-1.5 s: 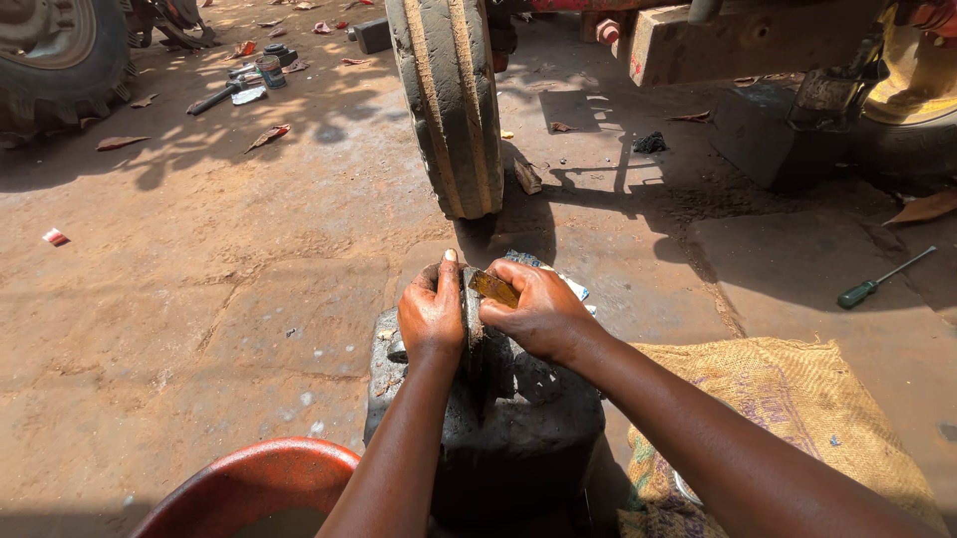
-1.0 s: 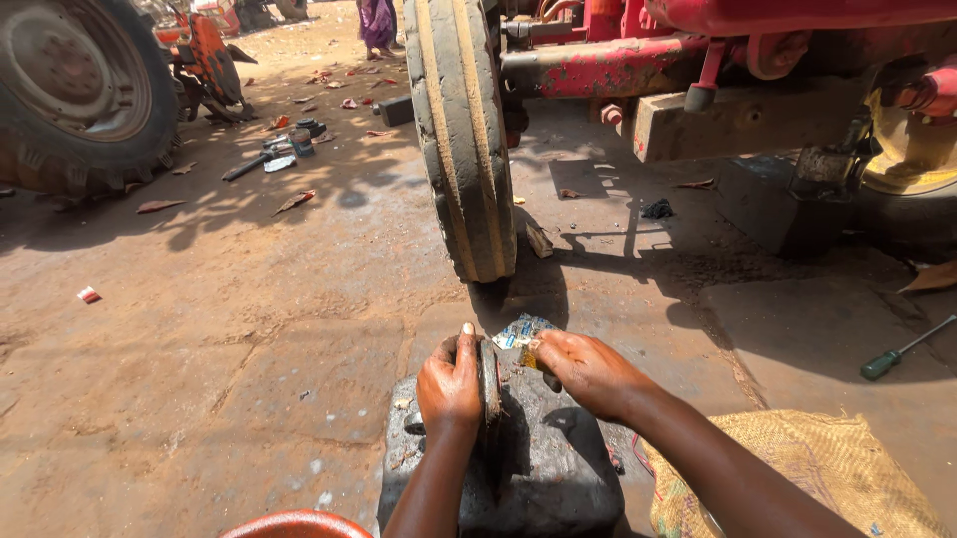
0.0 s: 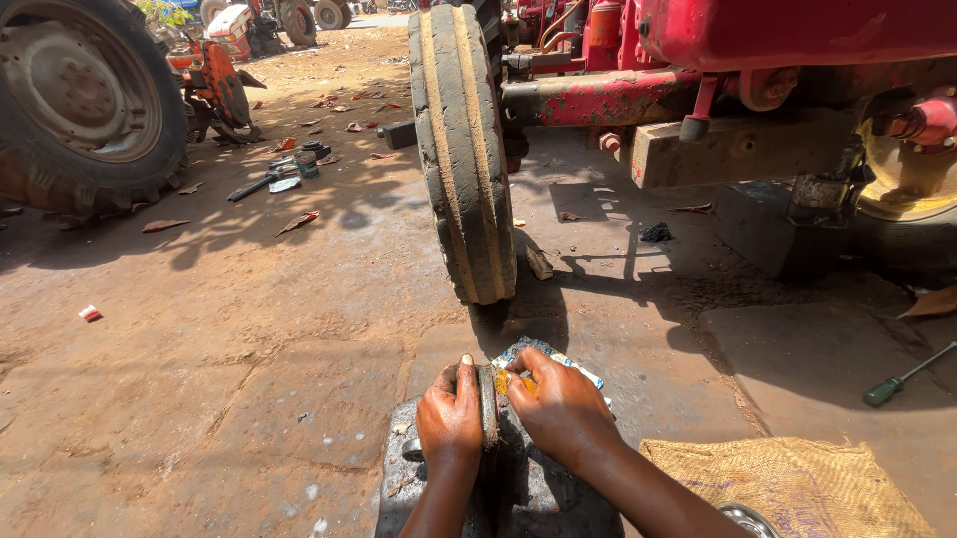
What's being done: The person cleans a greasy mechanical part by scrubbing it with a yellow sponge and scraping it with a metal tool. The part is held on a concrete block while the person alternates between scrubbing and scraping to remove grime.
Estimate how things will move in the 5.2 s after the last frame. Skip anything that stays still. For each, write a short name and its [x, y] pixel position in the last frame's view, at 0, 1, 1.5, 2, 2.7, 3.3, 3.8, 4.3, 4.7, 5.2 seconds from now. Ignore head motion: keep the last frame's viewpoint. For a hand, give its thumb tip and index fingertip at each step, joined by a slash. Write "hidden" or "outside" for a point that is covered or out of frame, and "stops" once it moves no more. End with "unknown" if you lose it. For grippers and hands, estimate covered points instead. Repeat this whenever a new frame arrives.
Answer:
greasy metal cover plate: [487, 414] [491, 416] [489, 416] [497, 434] [500, 447] [500, 447] [480, 447] [503, 436] [507, 436] [452, 427]
small yellow scraper blade: [511, 383] [514, 386] [510, 389] [553, 375] [518, 414] [495, 402] [564, 376] [560, 395] [543, 407] [513, 415]
left hand: [469, 356]/[477, 373] [471, 360]/[473, 375] [472, 358]/[475, 378] [505, 371]/[476, 384] [530, 466]/[475, 414] [528, 472]/[477, 419] [463, 391]/[469, 408] [491, 400]/[454, 398] [492, 418]/[488, 411] [442, 391]/[453, 401]
right hand: [516, 380]/[522, 372] [508, 385]/[521, 375] [514, 389]/[526, 376] [560, 378]/[560, 372] [529, 412]/[526, 406] [504, 409]/[496, 393] [572, 382]/[574, 370] [567, 403]/[566, 391] [558, 417]/[547, 405] [530, 416]/[528, 414]

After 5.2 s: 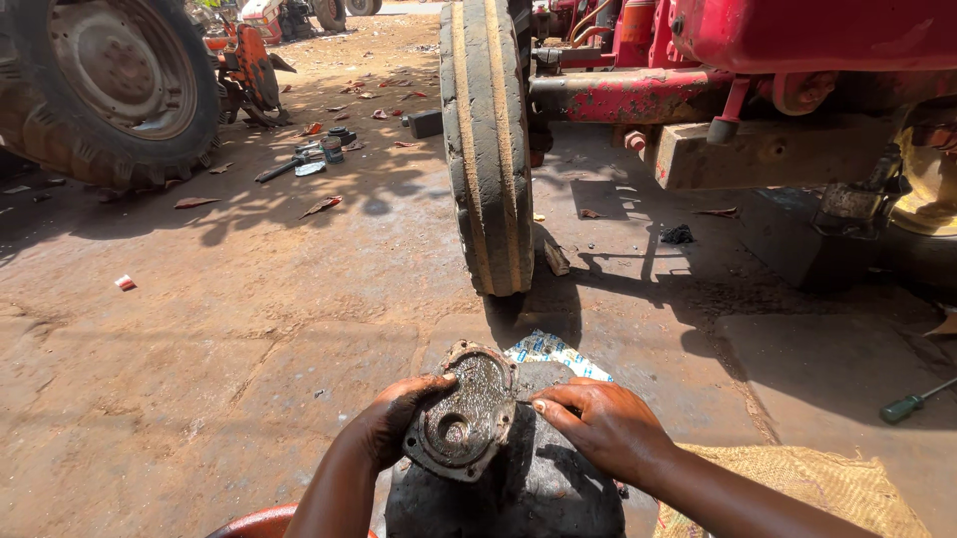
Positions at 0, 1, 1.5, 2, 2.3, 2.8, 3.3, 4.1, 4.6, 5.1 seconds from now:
greasy metal cover plate: [465, 411] [514, 387] [513, 406] [512, 428] [512, 441] [493, 411] [476, 373] [484, 370] [478, 378] [472, 381]
small yellow scraper blade: [526, 402] [543, 316] [532, 305] [522, 294] [546, 351] [549, 348] [527, 370] [547, 391] [520, 384] [546, 386]
left hand: [457, 376]/[467, 387] [514, 368]/[473, 366] unknown
right hand: [543, 403]/[540, 402] [555, 324]/[555, 326] unknown

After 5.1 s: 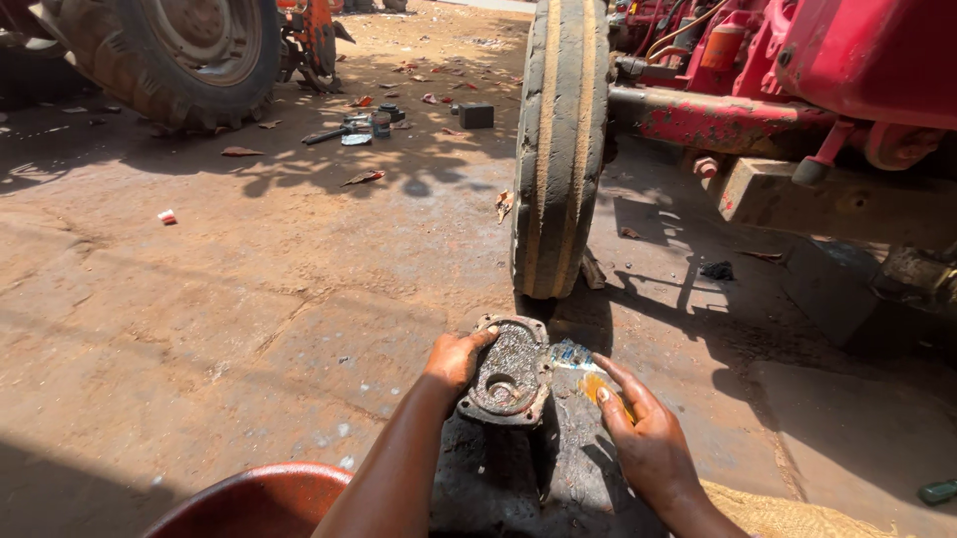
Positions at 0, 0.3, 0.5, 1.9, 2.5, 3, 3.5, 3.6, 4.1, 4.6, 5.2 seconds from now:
greasy metal cover plate: [508, 369] [511, 350] [517, 357] [525, 385] [527, 381] [523, 380] [528, 390] [529, 396] [533, 389] [535, 391] [528, 394]
small yellow scraper blade: [592, 387] [575, 376] [573, 363] [603, 397] [580, 387] [584, 389] [582, 397] [576, 391] [579, 381] [585, 400] [576, 406]
left hand: [496, 329]/[498, 346] [485, 315]/[473, 339] [491, 325]/[451, 319] [526, 304]/[498, 320] [525, 302]/[496, 322] [520, 303]/[491, 320] [532, 309]/[503, 328] stops
right hand: [596, 397]/[588, 365] [582, 380]/[574, 359] [579, 364]/[570, 356] [602, 410]/[597, 385] [588, 393]/[577, 377] [588, 394]/[580, 372] [581, 393]/[577, 375] [580, 392]/[575, 373] [585, 396]/[579, 382] [592, 397]/[586, 381] [578, 389]/[573, 377]

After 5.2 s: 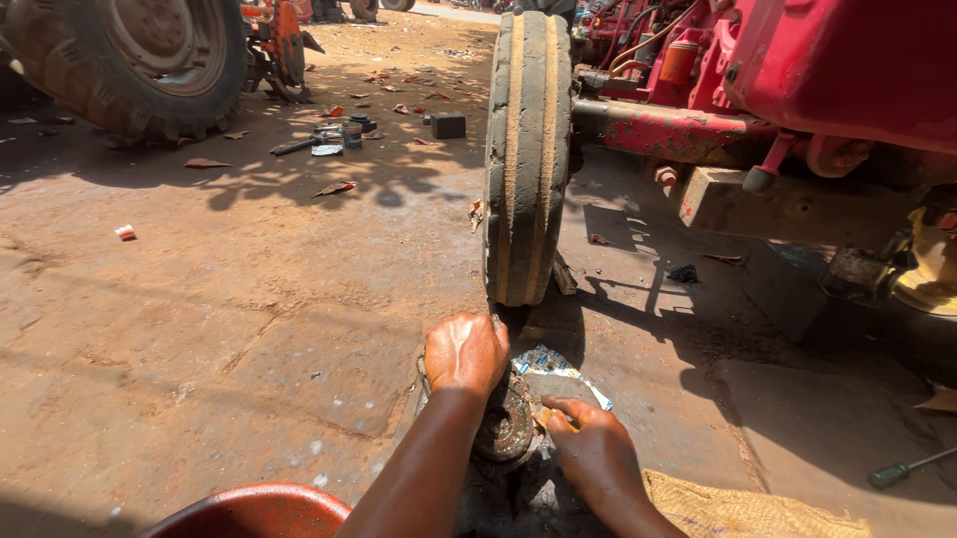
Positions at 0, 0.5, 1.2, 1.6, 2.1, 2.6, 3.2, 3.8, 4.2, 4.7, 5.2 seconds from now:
greasy metal cover plate: [501, 408] [500, 409] [501, 407] [497, 412] [505, 415] [514, 409] [482, 402] [476, 411] [468, 412] [461, 435] [489, 408]
small yellow scraper blade: [547, 418] [548, 415] [545, 401] [542, 415] [543, 407] [554, 411] [525, 408] [486, 397] [469, 407] [468, 417] [557, 420]
left hand: [506, 323]/[482, 339] [507, 324]/[485, 337] [503, 320]/[481, 338] [503, 320]/[483, 337] [507, 327]/[486, 342] [506, 319]/[484, 335] [482, 300]/[463, 335] [479, 308]/[457, 333] [482, 312]/[458, 339] [484, 312]/[460, 343] [490, 318]/[463, 336]
right hand: [549, 402]/[545, 390] [553, 414]/[547, 401] [560, 404]/[552, 387] [557, 412]/[548, 399] [560, 410]/[555, 399] [557, 404]/[547, 392] [541, 406]/[532, 395] [500, 392]/[503, 348] [481, 403]/[494, 350] [482, 417]/[482, 363] [558, 422]/[555, 401]

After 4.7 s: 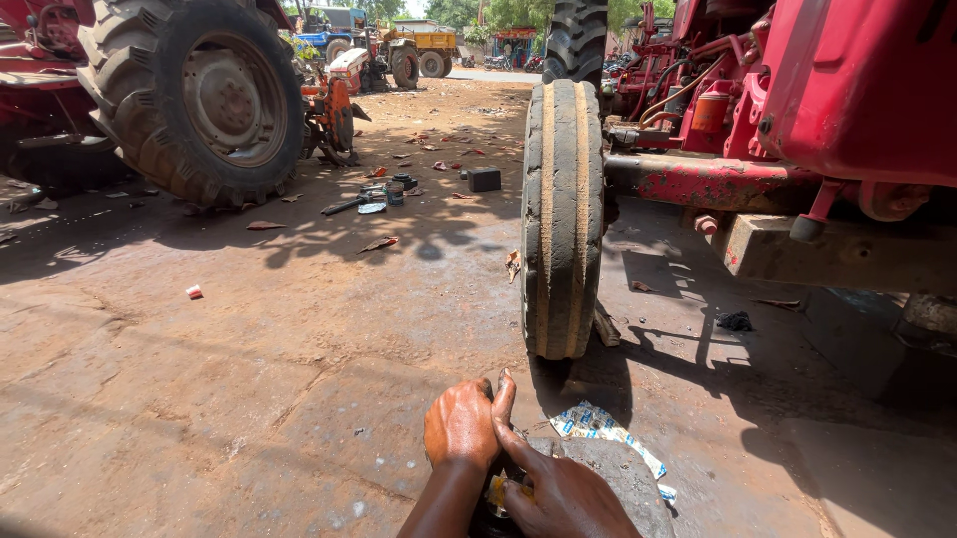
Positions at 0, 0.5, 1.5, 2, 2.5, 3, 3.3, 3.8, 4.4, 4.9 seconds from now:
greasy metal cover plate: [490, 508] [519, 477] [532, 486] [539, 481] [544, 485] [542, 489] [542, 488] [537, 490] stops
small yellow scraper blade: [498, 489] [592, 493] [581, 489] [580, 477] [588, 487] [586, 495] [587, 492] [581, 496] [580, 474] [593, 489]
left hand: [511, 376]/[487, 408] [517, 382]/[491, 399] [535, 387]/[513, 405] stops
right hand: [512, 489]/[510, 429] [592, 495]/[589, 470] [592, 497]/[587, 480] [592, 490]/[585, 473] [602, 496]/[592, 483] [593, 490]/[586, 475] [592, 490]/[585, 474] [588, 479]/[581, 463] [592, 481]/[584, 467] [610, 491]/[596, 469]

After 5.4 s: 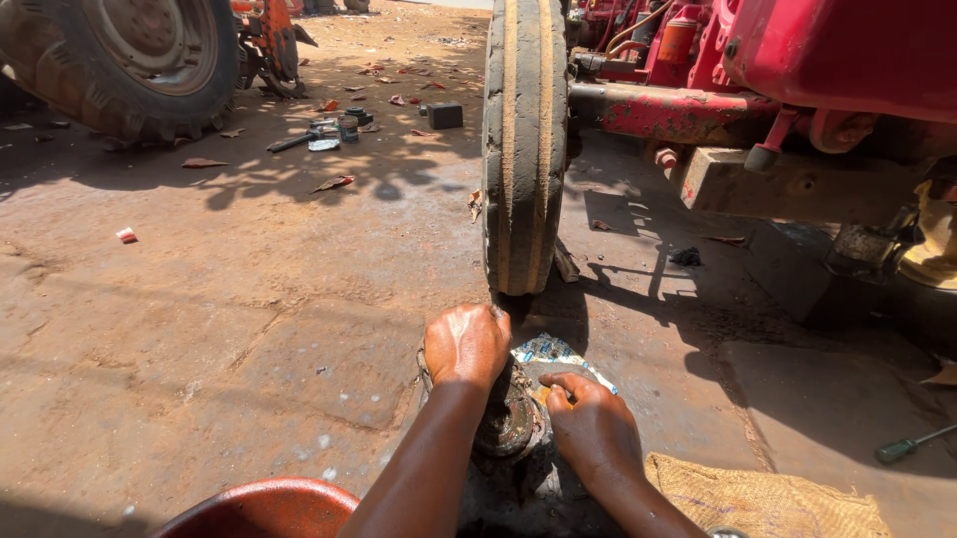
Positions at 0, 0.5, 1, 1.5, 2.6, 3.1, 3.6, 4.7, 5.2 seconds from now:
greasy metal cover plate: [501, 402] [504, 400] [505, 402] [498, 407] [499, 407] [502, 402] [501, 412] [464, 380] hidden
small yellow scraper blade: [546, 395] [545, 388] [543, 393] [524, 389] [525, 380] [529, 371] [538, 395] [538, 377] hidden
left hand: [503, 312]/[482, 328] [498, 310]/[479, 325] [495, 313]/[475, 329] [495, 309]/[479, 328] [501, 314]/[481, 334] [489, 311]/[471, 333] [493, 311]/[475, 331] [489, 294]/[464, 304] unknown
right hand: [557, 393]/[548, 383] [551, 382]/[542, 375] [544, 386]/[534, 373] [535, 371]/[525, 359] [549, 384]/[540, 374] [539, 382]/[535, 371] [544, 379]/[535, 366] [528, 387]/[530, 364] [523, 373]/[521, 355]

